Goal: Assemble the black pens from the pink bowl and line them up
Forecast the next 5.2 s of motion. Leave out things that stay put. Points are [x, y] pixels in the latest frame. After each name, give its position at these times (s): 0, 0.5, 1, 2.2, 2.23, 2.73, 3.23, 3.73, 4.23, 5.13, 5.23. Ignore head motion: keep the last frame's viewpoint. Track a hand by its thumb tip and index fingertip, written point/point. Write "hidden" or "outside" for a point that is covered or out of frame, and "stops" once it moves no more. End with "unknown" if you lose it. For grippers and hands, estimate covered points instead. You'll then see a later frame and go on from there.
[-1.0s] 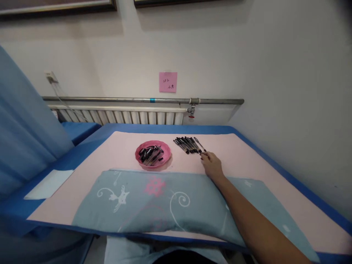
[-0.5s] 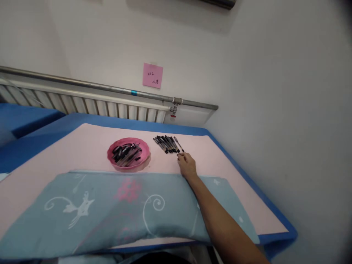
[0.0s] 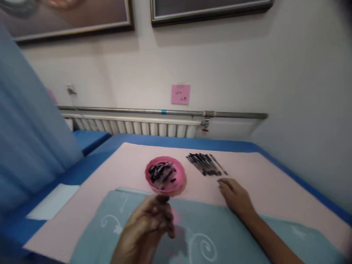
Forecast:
clear pen barrel: hidden hidden hidden [171, 172] [171, 173] [162, 168] [156, 164] [161, 165] [167, 168] stops
left hand: [159, 219]/[164, 201] [150, 155]/[153, 154] [148, 164]/[150, 161] [158, 162]/[159, 165] [158, 162]/[159, 165] [161, 160]/[161, 164] [159, 160]/[160, 160] [165, 164]/[167, 166] [168, 168]/[171, 171] [167, 166]/[168, 171] [167, 166]/[168, 171]
right hand: [220, 181]/[217, 182] [214, 181]/[211, 181] [202, 182]/[200, 183] [176, 178]/[173, 176] [176, 177]/[173, 176] [167, 170]/[164, 169] [169, 184]/[165, 183] [177, 155]/[179, 156] [178, 153]/[181, 154] stops

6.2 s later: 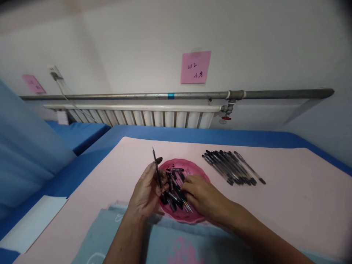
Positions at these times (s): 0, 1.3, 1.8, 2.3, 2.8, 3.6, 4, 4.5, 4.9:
clear pen barrel: [159, 180] [184, 183] [184, 183] [182, 184] [177, 186] [162, 183] [164, 183] [164, 180] [167, 180]
black ink refill: [157, 169] [189, 175] [189, 176] [186, 177] hidden hidden hidden hidden hidden
black pen grip tip: hidden [197, 161] [197, 163] [192, 168] [185, 175] [158, 161] stops
left hand: [158, 162]/[161, 160] [190, 180]/[190, 186] [191, 180]/[190, 186] [188, 177]/[186, 187] [185, 176]/[180, 188] [165, 168]/[164, 171] [167, 169]/[165, 172] [164, 167]/[163, 168] [167, 168]/[165, 167]
right hand: [186, 192]/[182, 198] [198, 161]/[199, 157] [199, 162]/[199, 158] [191, 169]/[192, 164] [183, 179]/[185, 178] [183, 185]/[177, 188] [181, 190]/[178, 192] [181, 187]/[178, 187] [180, 187]/[177, 187]

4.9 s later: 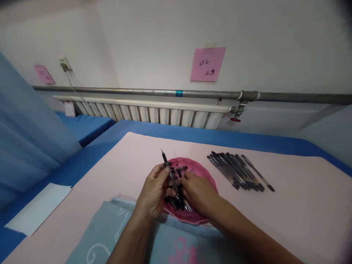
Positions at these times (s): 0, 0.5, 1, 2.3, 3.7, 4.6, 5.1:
clear pen barrel: [172, 178] [168, 173] [167, 170] [169, 174] [170, 174] [170, 175] [167, 175]
black pen grip tip: [164, 157] [154, 156] [152, 158] [152, 164] [153, 162] [154, 163] [156, 158]
left hand: [173, 166]/[171, 165] [170, 166]/[168, 163] [170, 166]/[166, 163] [172, 166]/[167, 173] [174, 168]/[169, 171] [175, 170]/[171, 173] [172, 168]/[169, 169]
right hand: [183, 186]/[180, 186] [181, 179]/[177, 181] [184, 179]/[177, 176] [189, 187]/[181, 188] [182, 185]/[181, 187] [183, 185]/[181, 191] [185, 191]/[182, 195]

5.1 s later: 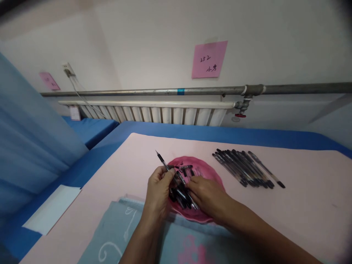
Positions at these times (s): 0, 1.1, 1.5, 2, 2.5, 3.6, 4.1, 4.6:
clear pen barrel: [173, 175] [193, 186] [193, 187] [193, 187] [194, 187] [192, 187] [189, 185] [176, 178]
black pen grip tip: [161, 158] [196, 174] [196, 174] [196, 173] [197, 175] [195, 173] [193, 173] [180, 166]
silver pen nose cone: hidden [200, 163] [200, 163] [199, 164] [199, 167] [198, 166] [196, 167] [183, 159]
left hand: [177, 167]/[175, 169] [198, 176]/[195, 190] [197, 175]/[194, 188] [198, 176]/[191, 190] [199, 176]/[197, 188] [198, 174]/[195, 188] [194, 178]/[196, 189] [180, 172]/[184, 177]
right hand: [191, 190]/[188, 194] [201, 162]/[199, 158] [201, 163]/[199, 157] [199, 165]/[200, 159] [198, 165]/[200, 167] [197, 167]/[197, 165] [197, 166]/[196, 167] [184, 181]/[178, 184]

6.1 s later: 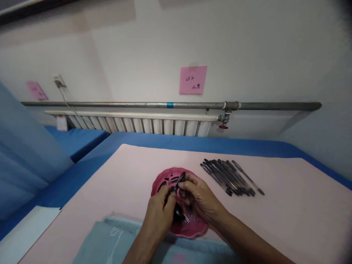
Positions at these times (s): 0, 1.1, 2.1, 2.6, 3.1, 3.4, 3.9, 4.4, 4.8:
clear pen barrel: [172, 193] [223, 171] [204, 183] [204, 183] [204, 183] [204, 183] [204, 183] hidden hidden
pen cap with black clip: [181, 179] [212, 158] hidden hidden hidden hidden hidden hidden hidden
clear pen barrel: hidden hidden hidden [184, 190] [171, 186] [163, 182] [163, 179] [153, 178] [137, 221]
black ink refill: hidden hidden hidden hidden hidden hidden [185, 188] [191, 185] [242, 229]
left hand: [175, 192]/[181, 193] [176, 184]/[177, 184] [161, 177]/[160, 181] [164, 180]/[164, 186] [174, 190]/[174, 183] [167, 185]/[166, 182] [163, 190]/[166, 183] [154, 177]/[160, 172] [136, 228]/[145, 210]
right hand: [179, 183]/[181, 181] [226, 175]/[221, 176] [191, 182]/[189, 188] [189, 195]/[185, 196] [173, 184]/[170, 180] [180, 201]/[174, 200] [186, 203]/[182, 206] [193, 195]/[193, 201] [237, 230]/[237, 234]

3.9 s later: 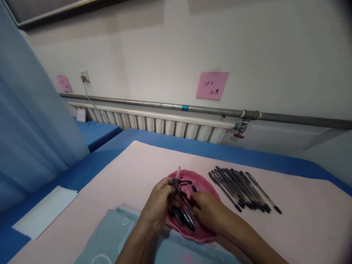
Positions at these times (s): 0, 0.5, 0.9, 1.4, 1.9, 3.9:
clear pen barrel: [177, 180] [167, 177] [151, 215] [144, 249] [146, 250] [114, 244]
black ink refill: [195, 192] [205, 189] [257, 243] outside outside hidden
left hand: [176, 190]/[178, 184] [170, 176]/[173, 172] [151, 221]/[157, 206] outside/[153, 235] outside/[154, 237] [112, 254]/[123, 241]
right hand: [195, 207]/[190, 210] [206, 200]/[206, 205] [252, 243]/[251, 247] outside outside unknown

